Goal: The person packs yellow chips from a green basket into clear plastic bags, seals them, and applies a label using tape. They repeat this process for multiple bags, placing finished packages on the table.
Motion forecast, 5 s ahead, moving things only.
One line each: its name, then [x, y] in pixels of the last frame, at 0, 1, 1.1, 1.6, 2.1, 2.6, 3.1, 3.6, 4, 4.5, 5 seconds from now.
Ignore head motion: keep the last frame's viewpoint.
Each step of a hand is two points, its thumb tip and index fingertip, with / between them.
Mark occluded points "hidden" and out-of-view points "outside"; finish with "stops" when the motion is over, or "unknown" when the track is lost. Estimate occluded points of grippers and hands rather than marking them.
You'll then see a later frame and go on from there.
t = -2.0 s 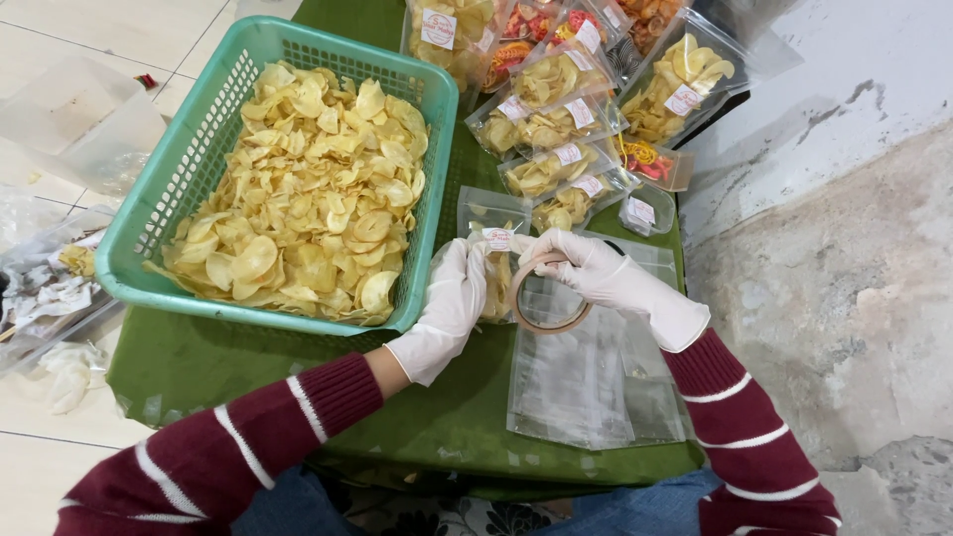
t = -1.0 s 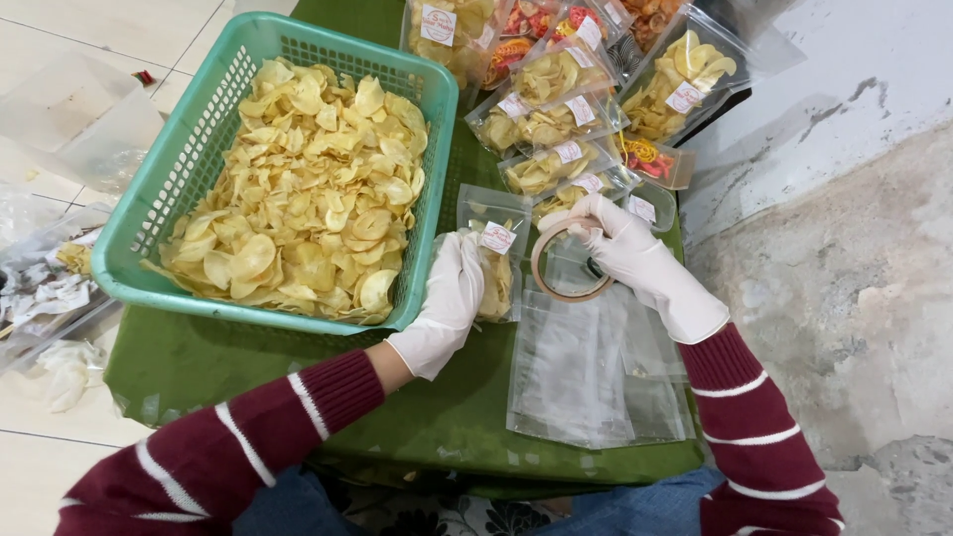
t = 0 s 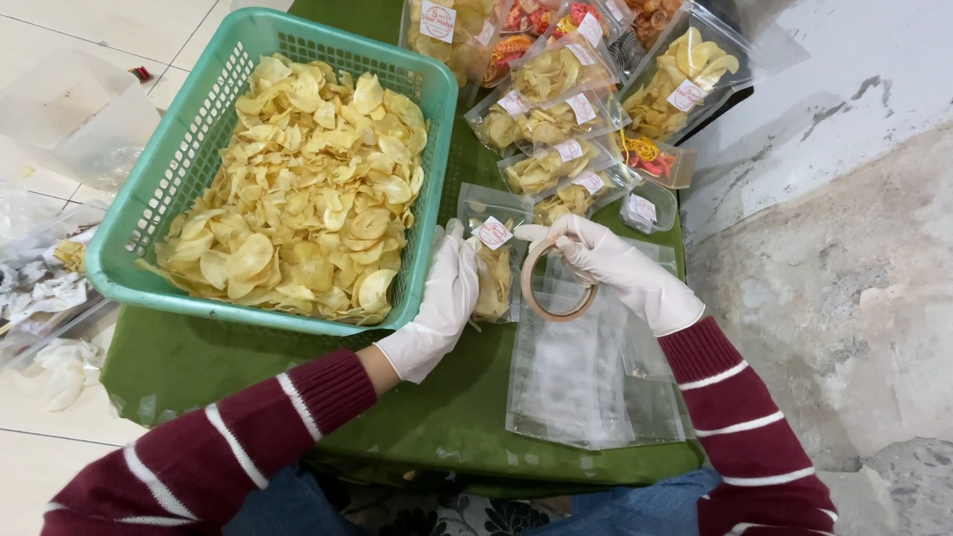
roll of clear tape: [558, 280] [556, 277] [556, 277] [554, 276] [549, 286] [550, 286] [558, 279] [577, 237] [571, 237] [566, 236] [559, 237]
left hand: [459, 269]/[471, 236] [479, 246]/[484, 255] [479, 246]/[480, 257] [477, 240]/[475, 250] [468, 246]/[473, 230] [446, 251]/[479, 242] [455, 240]/[470, 223] [444, 250]/[476, 229] [467, 248]/[477, 223] [486, 239]/[473, 226] [478, 226]/[467, 232]
right hand: [557, 244]/[541, 251] [558, 239]/[548, 248] [546, 227]/[536, 234] [556, 245]/[535, 246] [546, 254]/[533, 256] [547, 255]/[528, 258] [561, 247]/[539, 249] [564, 214]/[568, 200] [561, 214]/[563, 199] [551, 220]/[550, 204] [549, 220]/[546, 202]

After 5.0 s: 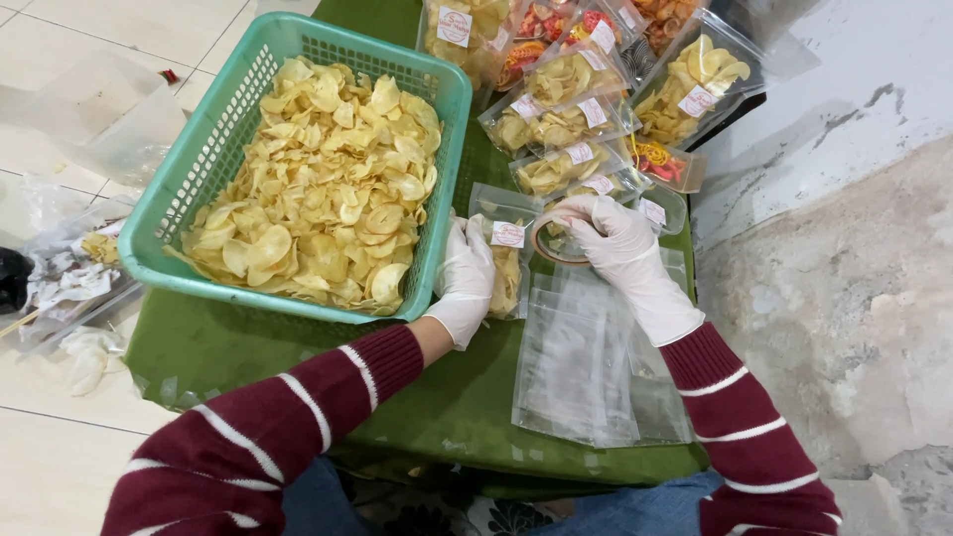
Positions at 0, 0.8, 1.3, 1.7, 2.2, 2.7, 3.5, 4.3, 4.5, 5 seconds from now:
roll of clear tape: [569, 237] [581, 253] [574, 265] [571, 263] [573, 261] [569, 261] [575, 245] [589, 236] [582, 237] [574, 238]
left hand: [490, 226]/[478, 231] [489, 228]/[488, 229] [485, 242]/[483, 247] [482, 241]/[481, 248] [484, 239]/[482, 246] [482, 236]/[480, 243] [486, 222]/[485, 230] [502, 210]/[497, 228] [488, 206]/[485, 220] [488, 212]/[483, 228]
right hand: [559, 220]/[557, 202] [579, 225]/[566, 213] [576, 227]/[561, 228] [570, 218]/[557, 228] [575, 226]/[564, 225] [570, 224]/[558, 225] [577, 210]/[569, 200] [584, 214]/[588, 198] [578, 219]/[583, 200] [563, 215]/[564, 200]

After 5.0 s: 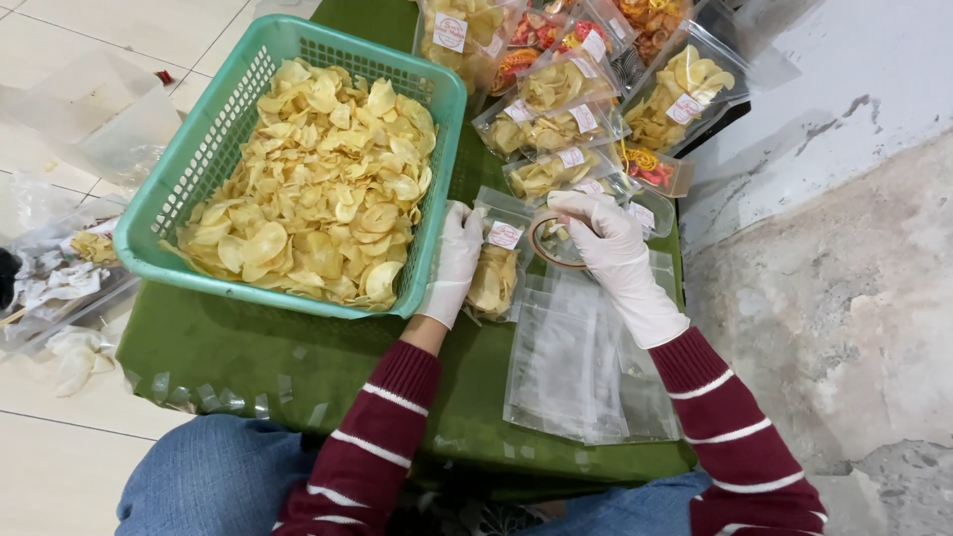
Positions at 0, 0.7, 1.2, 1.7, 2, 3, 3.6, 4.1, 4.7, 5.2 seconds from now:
roll of clear tape: [564, 238] [570, 247] [569, 250] [570, 251] [562, 256] hidden [552, 260] [555, 265] [555, 287] [555, 287]
left hand: [481, 214]/[476, 230] [481, 214]/[472, 229] [478, 216]/[472, 230] [479, 219]/[472, 233] [485, 226]/[473, 227] [516, 226]/[485, 200] [497, 225]/[481, 205] [486, 228]/[475, 206] stops
right hand: [554, 216]/[554, 201] [558, 232]/[549, 220] [558, 234]/[547, 227] [557, 237]/[546, 229] [551, 245]/[540, 241] [524, 253]/[535, 251] [549, 252]/[538, 247] [543, 260]/[530, 240] [605, 266]/[610, 253] [601, 250]/[594, 238]

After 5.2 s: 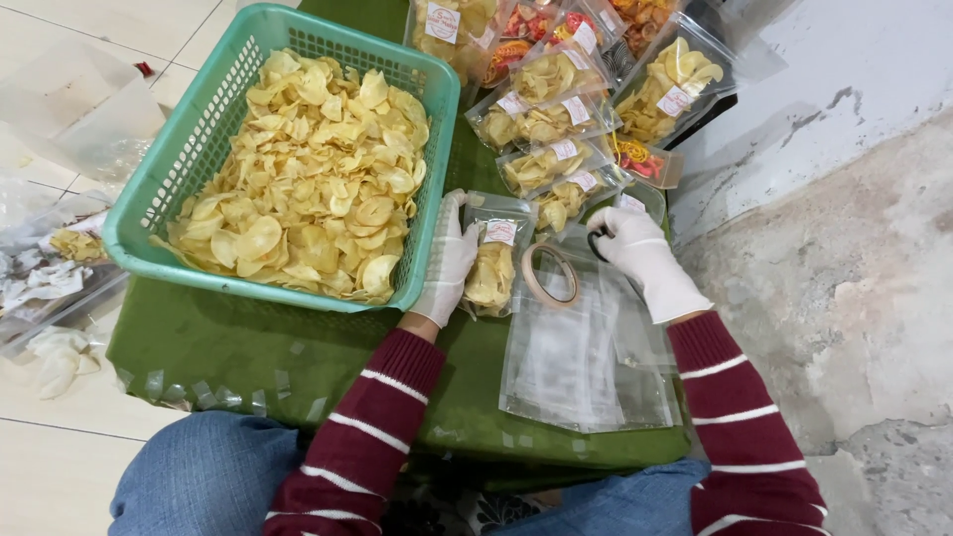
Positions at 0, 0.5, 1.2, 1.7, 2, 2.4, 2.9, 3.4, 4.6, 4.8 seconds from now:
roll of clear tape: [551, 275] [551, 275] [551, 275] [551, 275] [551, 275] [553, 277] [570, 281] [560, 289] stops
black-handled scissors: [602, 246] [597, 201] [552, 206] [567, 202] [604, 216] [602, 223] [598, 237] stops
right hand: [596, 241]/[590, 229] [598, 162]/[618, 152] [543, 175]/[564, 166] [563, 164]/[580, 166] [599, 215]/[610, 194] [546, 281]/[558, 273] [556, 300]/[581, 297] [541, 261]/[534, 245] [535, 260]/[495, 231] [545, 250]/[515, 207]

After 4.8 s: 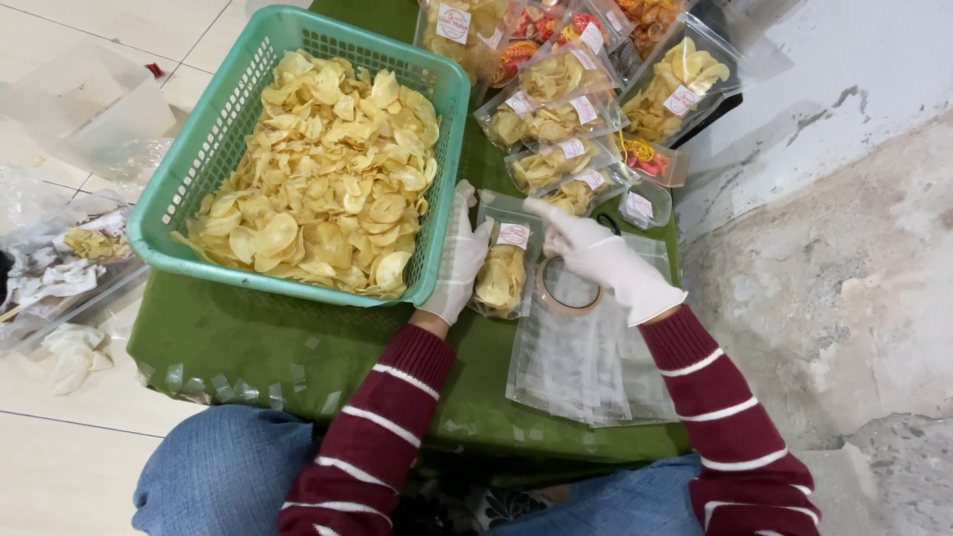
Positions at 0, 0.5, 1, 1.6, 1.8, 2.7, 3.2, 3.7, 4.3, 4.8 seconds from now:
small clear bag of yellow chips: [506, 258] [515, 249] [512, 252] [561, 170] [589, 103] [589, 71] [591, 90] stops
white label with red print: [512, 235] [523, 231] [521, 224] [573, 146] [600, 76] [610, 46] [618, 77] stops
left hand: [496, 220]/[476, 194] [513, 205]/[473, 167] [534, 226]/[478, 153] [498, 175]/[450, 158] [499, 179]/[451, 159] [515, 196]/[467, 156] [517, 202]/[472, 158] [523, 207]/[476, 159] [521, 236]/[523, 189] [532, 267]/[547, 248]
right hand: [553, 245]/[523, 203] [536, 229]/[559, 201] [529, 232]/[547, 204] [549, 178]/[575, 179] [592, 98]/[597, 107] [565, 106]/[618, 82] [562, 127]/[613, 88] [587, 115]/[667, 100] [554, 313]/[562, 301] [560, 305]/[561, 300]

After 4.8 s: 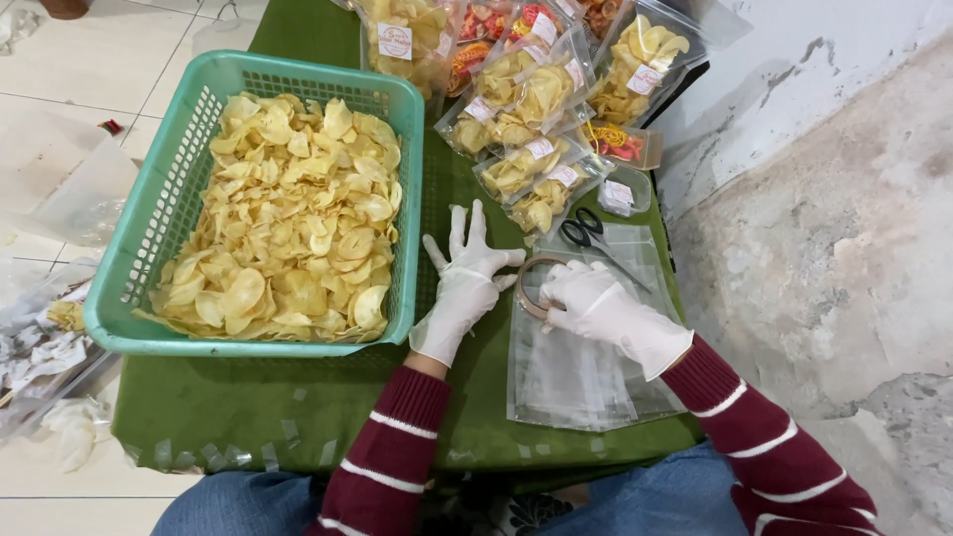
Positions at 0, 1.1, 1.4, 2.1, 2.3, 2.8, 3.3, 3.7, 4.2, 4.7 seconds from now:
roll of clear tape: [548, 286] [537, 255] [538, 250] [534, 251] [533, 251] [547, 245] [540, 243] stops
left hand: [512, 283]/[525, 261] [493, 224]/[498, 238] [482, 216]/[503, 226] [507, 232]/[500, 239] [503, 231]/[500, 243] [485, 216]/[497, 237] [468, 212]/[502, 222] [474, 213]/[504, 227] [500, 233]/[499, 236] [509, 231]/[503, 240]
right hand: [549, 316]/[550, 309] [562, 274]/[560, 275] [561, 268]/[554, 263] [553, 271]/[550, 266] [553, 270]/[549, 264] [563, 255]/[560, 251] [564, 259]/[557, 252] [559, 263]/[555, 257] stops

